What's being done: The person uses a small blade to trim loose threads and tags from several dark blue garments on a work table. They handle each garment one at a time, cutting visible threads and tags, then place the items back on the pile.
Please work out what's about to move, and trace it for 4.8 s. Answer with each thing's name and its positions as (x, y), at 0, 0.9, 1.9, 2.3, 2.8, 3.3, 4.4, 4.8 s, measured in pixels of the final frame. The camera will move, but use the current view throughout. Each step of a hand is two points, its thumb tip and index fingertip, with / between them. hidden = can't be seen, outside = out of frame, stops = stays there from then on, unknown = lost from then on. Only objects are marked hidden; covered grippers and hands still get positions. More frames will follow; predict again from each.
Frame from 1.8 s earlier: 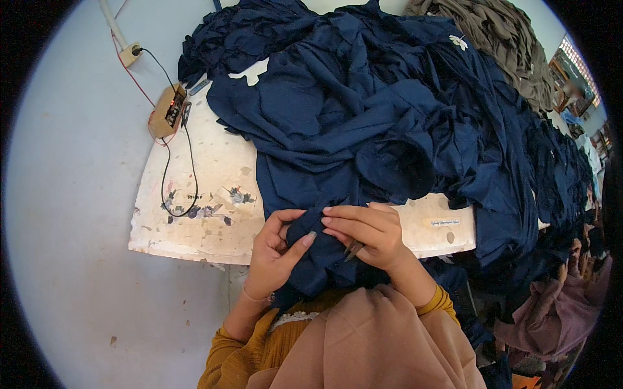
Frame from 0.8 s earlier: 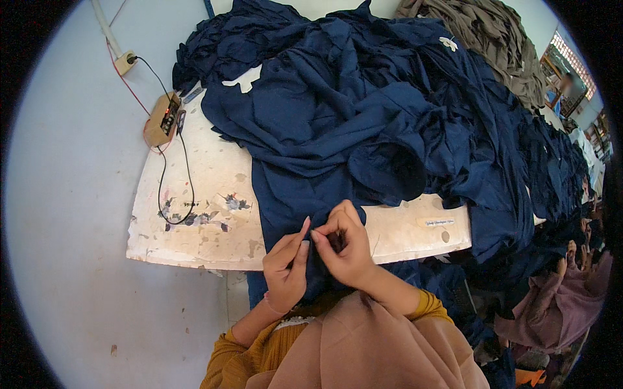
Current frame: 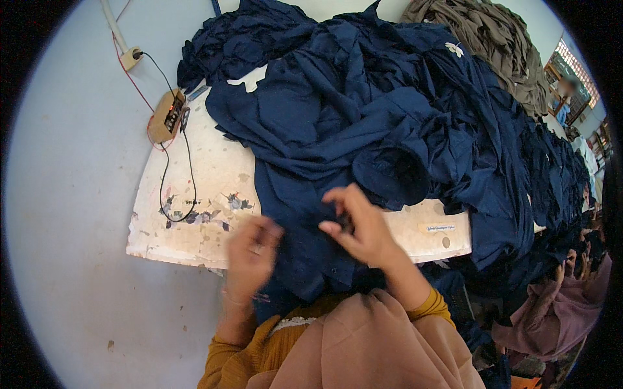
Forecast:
dark blue long-sleeved shirt: (305, 163) (307, 174) stops
small black thread snips: (346, 224) (347, 253) (333, 243) (336, 242) (335, 245) (363, 239) (338, 238) (338, 239)
left hand: (267, 229)/(265, 221) (305, 245)/(298, 229) (312, 250)/(300, 229) (310, 248)/(299, 228) (314, 250)/(303, 229) (319, 254)/(311, 234) (313, 249)/(302, 229) unknown
right hand: (324, 225)/(333, 198) (329, 258)/(336, 244) (335, 253)/(334, 237) (337, 251)/(337, 236) (338, 255)/(338, 238) (337, 240)/(337, 227) (341, 246)/(341, 234) (341, 247)/(342, 236)

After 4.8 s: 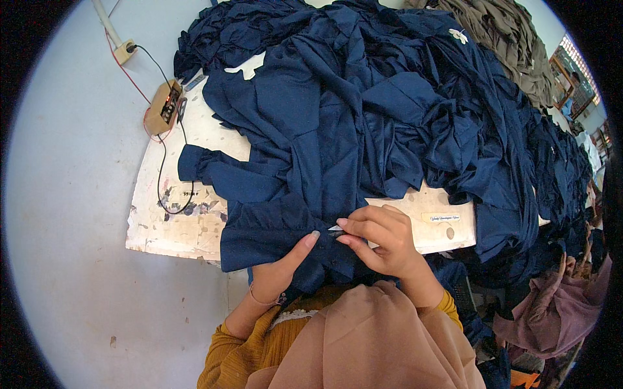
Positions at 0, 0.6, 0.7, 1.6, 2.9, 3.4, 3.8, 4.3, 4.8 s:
small black thread snips: (339, 230) (363, 229) (362, 235) (370, 280) (345, 231) (399, 208) (396, 218) (369, 237) (372, 247)
right hand: (342, 238)/(342, 227) (335, 241)/(333, 222) (333, 239)/(331, 228) (346, 290)/(344, 282) (348, 236)/(348, 225) (375, 195)/(379, 187) (369, 219)/(370, 221) (338, 242)/(343, 232) (338, 247)/(341, 239)

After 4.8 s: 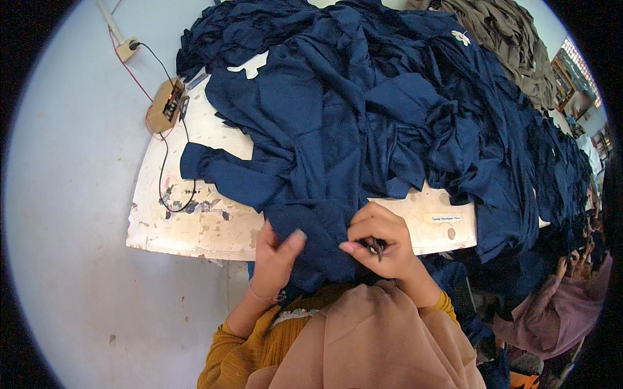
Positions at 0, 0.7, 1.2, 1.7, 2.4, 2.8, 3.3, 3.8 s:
small black thread snips: (375, 246) (373, 233) (372, 224) (368, 205) (371, 212) (365, 232) (377, 223) (340, 225)
left hand: (305, 234)/(298, 210) (291, 229)/(281, 218) (301, 236)/(281, 237) (329, 312)/(329, 302) (288, 236)/(286, 217) (315, 238)/(305, 220) (310, 238)/(297, 222) (309, 236)/(299, 218)
right hand: (341, 246)/(344, 238) (326, 264)/(315, 250) (345, 220)/(331, 201) (336, 216)/(332, 204) (346, 209)/(347, 209) (329, 232)/(339, 221) (362, 233)/(355, 214) (341, 227)/(335, 221)

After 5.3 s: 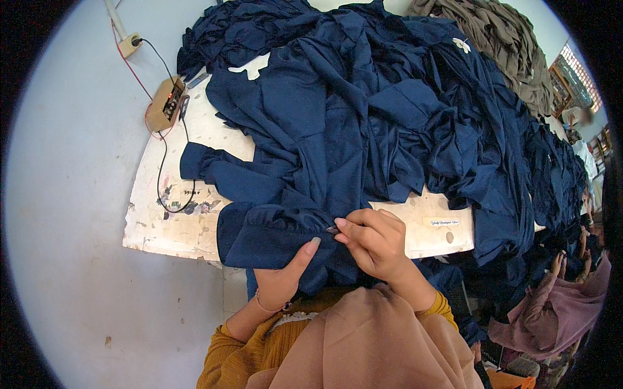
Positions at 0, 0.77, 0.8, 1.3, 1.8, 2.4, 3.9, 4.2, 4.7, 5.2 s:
small black thread snips: (335, 230) (375, 241) (371, 252) (374, 229) (361, 226) (370, 213) (338, 226) (332, 226) (368, 249) (372, 236)
left hand: (314, 243)/(300, 227) (321, 242)/(310, 224) (323, 243)/(313, 226) (334, 245)/(322, 226) (327, 244)/(324, 237) (177, 381)/outside (316, 235)/(313, 220) (318, 237)/(315, 222) (269, 212)/(294, 208) (279, 219)/(297, 203)
right hand: (334, 238)/(336, 224) (345, 230)/(349, 220) (341, 235)/(345, 223) (351, 228)/(346, 226) (344, 226)/(346, 207) (340, 212)/(342, 201) (335, 239)/(341, 215) (335, 236)/(338, 224) (357, 244)/(353, 236) (349, 238)/(344, 226)

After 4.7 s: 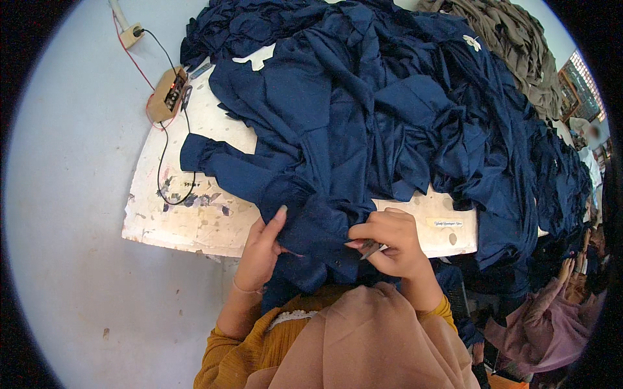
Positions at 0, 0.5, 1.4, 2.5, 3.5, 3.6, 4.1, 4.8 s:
small black thread snips: (370, 249) (375, 236) (362, 208) (332, 241) (366, 229) (365, 233) (383, 247) (346, 225)
left hand: (268, 206)/(295, 203) (279, 214)/(298, 198) (291, 229)/(308, 226) (316, 245)/(314, 246) (282, 237)/(272, 222) (294, 236)/(281, 213) (308, 245)/(314, 235) (319, 237)/(329, 231)
right hand: (359, 243)/(355, 234) (350, 237)/(346, 224) (341, 224)/(342, 193) (332, 250)/(342, 239) (345, 237)/(345, 226) (342, 237)/(342, 226) (354, 240)/(352, 232) (347, 228)/(345, 220)

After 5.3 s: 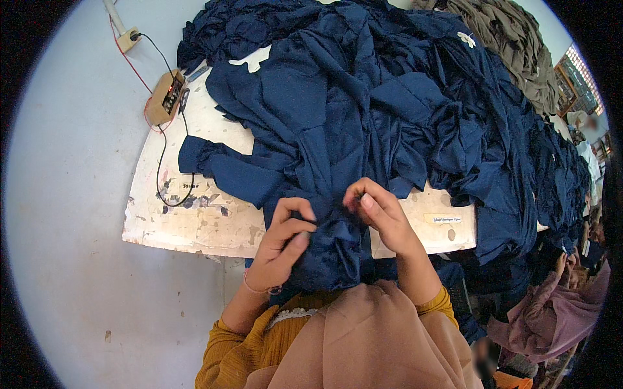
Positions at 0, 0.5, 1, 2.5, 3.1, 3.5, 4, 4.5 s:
dark blue long-sleeved shirt: (314, 162) (317, 159) (316, 160) (318, 161) (316, 164) (317, 163) (312, 161) (344, 186)
small black thread snips: (358, 203) (380, 208) (362, 229) (349, 257) (347, 252) (358, 231) (332, 202) hidden
left hand: (305, 236)/(314, 226) (290, 278)/(297, 220) (284, 215)/(278, 201) (303, 258)/(297, 254) (326, 248)/(331, 227) (313, 225)/(313, 207) (347, 282)/(361, 274) (214, 148)/(221, 135)
right hand: (351, 211)/(337, 208) (351, 216)/(356, 203) (339, 216)/(342, 207) (322, 258)/(319, 249) (339, 241)/(339, 230) (347, 219)/(349, 212) (325, 211)/(332, 163) (449, 134)/(430, 108)

